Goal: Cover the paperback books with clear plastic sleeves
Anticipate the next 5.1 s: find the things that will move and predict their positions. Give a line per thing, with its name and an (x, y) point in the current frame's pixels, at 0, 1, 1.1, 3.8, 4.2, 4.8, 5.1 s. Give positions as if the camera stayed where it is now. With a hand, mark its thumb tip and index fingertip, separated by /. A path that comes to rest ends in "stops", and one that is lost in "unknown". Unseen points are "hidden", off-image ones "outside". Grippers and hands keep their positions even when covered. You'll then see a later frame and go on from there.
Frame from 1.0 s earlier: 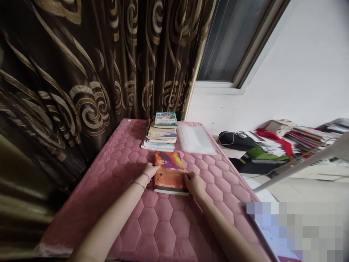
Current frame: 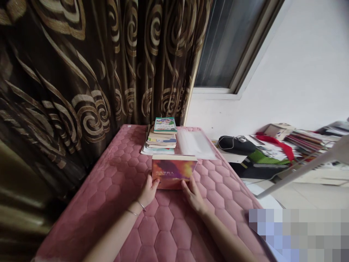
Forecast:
orange and purple paperback book: (173, 172) (170, 172) (170, 168) (125, 145) stops
left hand: (159, 179)/(157, 175) (162, 168)/(160, 170) (161, 167)/(158, 165) (115, 148)/(116, 151) (115, 157)/(112, 152) stops
right hand: (184, 181)/(181, 175) (181, 168)/(179, 176) (182, 169)/(179, 172) (130, 147)/(130, 149) unknown

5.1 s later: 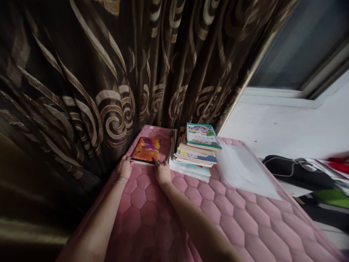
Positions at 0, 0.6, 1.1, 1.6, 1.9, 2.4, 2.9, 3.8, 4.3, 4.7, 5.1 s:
clear plastic book sleeve: hidden hidden hidden hidden (252, 167) (261, 169) (232, 236) (230, 234) (202, 221) (194, 221) (200, 234)
left hand: (133, 161)/(131, 159) (129, 162)/(128, 159) (178, 195)/(178, 200) (180, 199)/(180, 204) (180, 198)/(179, 203) (181, 199)/(180, 204) (180, 200)/(180, 205) outside/(238, 245) (175, 236)/(170, 231) (148, 234)/(148, 241) (150, 242)/(150, 251)
right hand: (155, 166)/(154, 158) (157, 174)/(153, 164) (220, 196)/(221, 206) (239, 161)/(236, 155) (246, 176)/(242, 164) (282, 178)/(274, 174) (237, 254)/(230, 254) (247, 239)/(233, 225) (233, 223)/(230, 212) (222, 224)/(220, 211) unknown

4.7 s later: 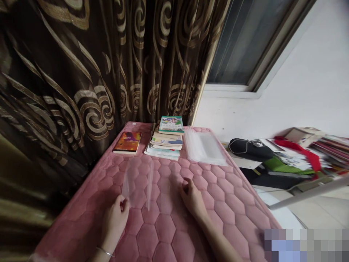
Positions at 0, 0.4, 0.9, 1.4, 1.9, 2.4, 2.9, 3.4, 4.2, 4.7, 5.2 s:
clear plastic book sleeve: (159, 185) (165, 195) (167, 198) (169, 200) (165, 197) stops
green and white illustrated paperback book: (171, 124) (171, 124) (171, 124) (171, 124) (171, 124) (171, 131) (180, 154) (187, 196) stops
left hand: (126, 200)/(126, 205) (127, 206)/(128, 212) (178, 213)/(183, 193) (158, 192)/(161, 183) (139, 176)/(140, 172) (138, 177)/(140, 174) (137, 176)/(139, 172) (172, 217)/(170, 190) (171, 227)/(171, 193) (172, 230)/(171, 194) (171, 231)/(171, 194)

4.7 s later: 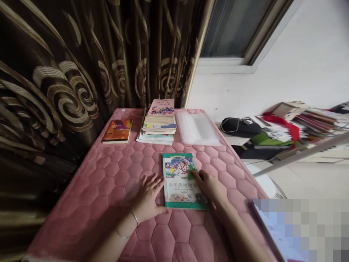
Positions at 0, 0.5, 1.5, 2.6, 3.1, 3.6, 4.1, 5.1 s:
clear plastic book sleeve: (162, 180) (162, 180) (162, 180) (154, 175) (170, 170) (170, 169) (167, 169) (167, 169)
green and white illustrated paperback book: (183, 180) (182, 180) (182, 181) (180, 186) (176, 192) (171, 201) stops
left hand: (169, 212)/(166, 180) (168, 213)/(166, 180) (168, 214)/(167, 180) (132, 167)/(131, 170) (160, 144)/(161, 145) (157, 147)/(158, 145) (159, 224)/(163, 199) (151, 231)/(162, 200)
right hand: (194, 171)/(198, 181) (194, 172)/(197, 181) (196, 170)/(198, 175) (190, 180)/(195, 187) unknown

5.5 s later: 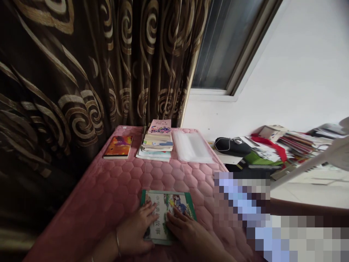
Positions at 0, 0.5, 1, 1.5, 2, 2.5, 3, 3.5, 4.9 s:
clear plastic book sleeve: (165, 183) (165, 183) (165, 183) (165, 183) (165, 183) (165, 183) (166, 178) (167, 174) (164, 168)
left hand: (150, 250)/(161, 218) (150, 249)/(161, 217) (150, 248)/(162, 218) (150, 249)/(161, 217) (154, 237)/(160, 221) (147, 196)/(146, 202) (149, 177)/(147, 180) (150, 172)/(145, 171) (148, 177)/(145, 172)
right hand: (178, 243)/(163, 223) (176, 240)/(164, 225) (176, 239)/(164, 225) (175, 249)/(163, 225) (175, 240)/(167, 239) (179, 197)/(180, 206) (157, 200)/(150, 181) (163, 198)/(152, 185) (181, 177)/(186, 169)

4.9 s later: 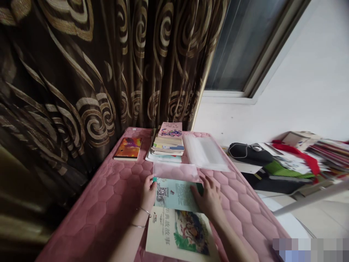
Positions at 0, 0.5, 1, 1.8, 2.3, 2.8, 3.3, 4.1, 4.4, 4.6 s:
left hand: (158, 181)/(155, 176) (157, 180)/(155, 177) (156, 181)/(155, 177) (158, 182)/(155, 179) (158, 182)/(155, 179) (158, 182)/(155, 181) (159, 183)/(155, 181) (156, 180)/(156, 182) (158, 180)/(156, 185) (157, 179)/(156, 185)
right hand: (194, 185)/(198, 176) (194, 184)/(196, 185) (196, 185)/(197, 190) (197, 186)/(200, 192) (198, 187)/(203, 192) (197, 186)/(198, 189) (197, 185)/(200, 191) (198, 188)/(198, 193) (201, 192)/(200, 196) (198, 189)/(200, 196)

